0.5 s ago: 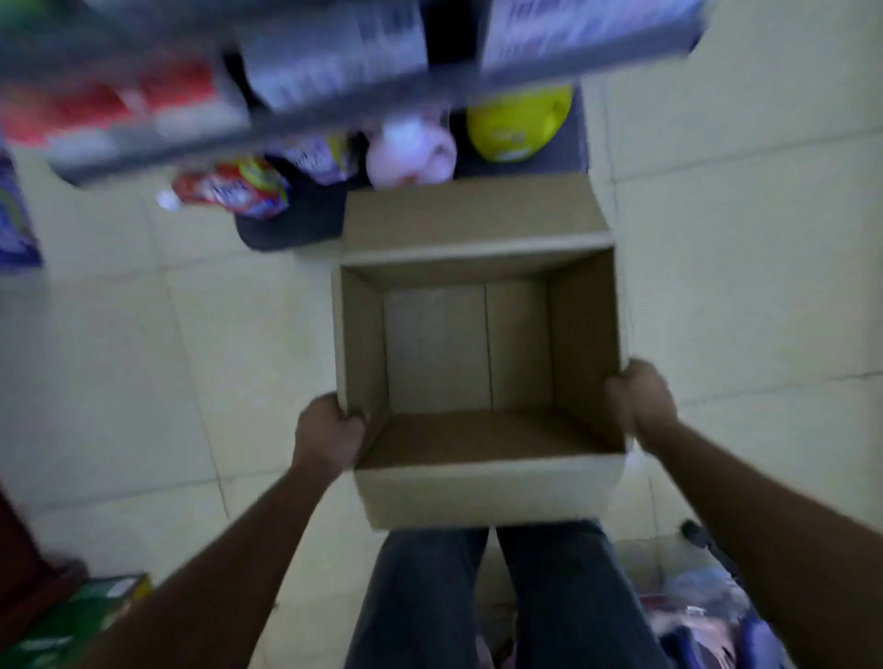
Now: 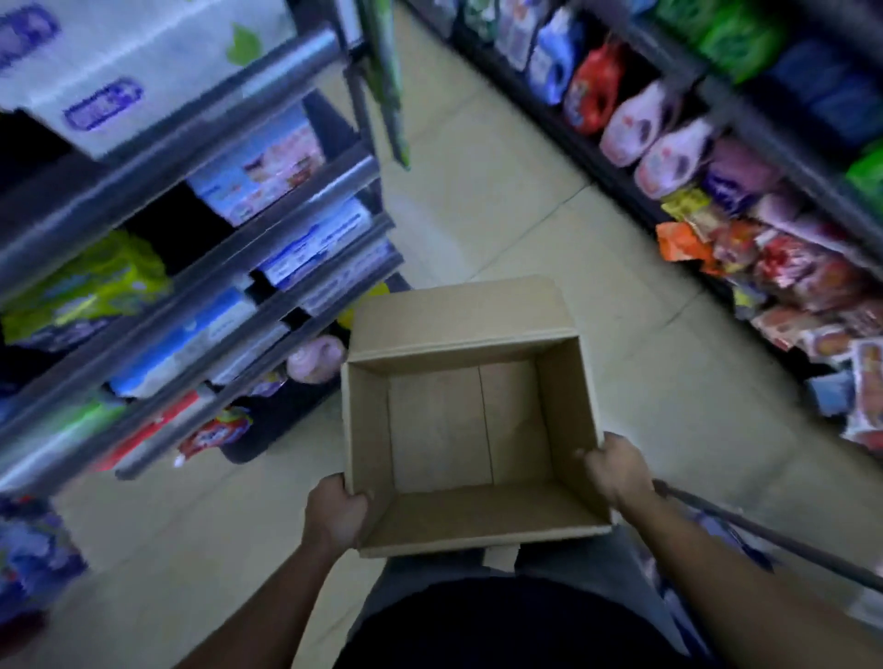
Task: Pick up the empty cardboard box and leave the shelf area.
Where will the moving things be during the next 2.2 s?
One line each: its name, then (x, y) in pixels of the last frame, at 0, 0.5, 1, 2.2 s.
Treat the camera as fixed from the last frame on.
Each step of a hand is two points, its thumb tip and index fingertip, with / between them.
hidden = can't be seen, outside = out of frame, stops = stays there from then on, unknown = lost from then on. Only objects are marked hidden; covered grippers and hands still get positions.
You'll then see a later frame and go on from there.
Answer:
empty open cardboard box: (472, 428) (697, 265) (603, 57) outside
left hand: (373, 496)/(372, 497) (584, 261)/(583, 264) (527, 92)/(517, 110) outside
right hand: (580, 456)/(587, 458) (783, 329)/(788, 332) (701, 79)/(705, 81) outside

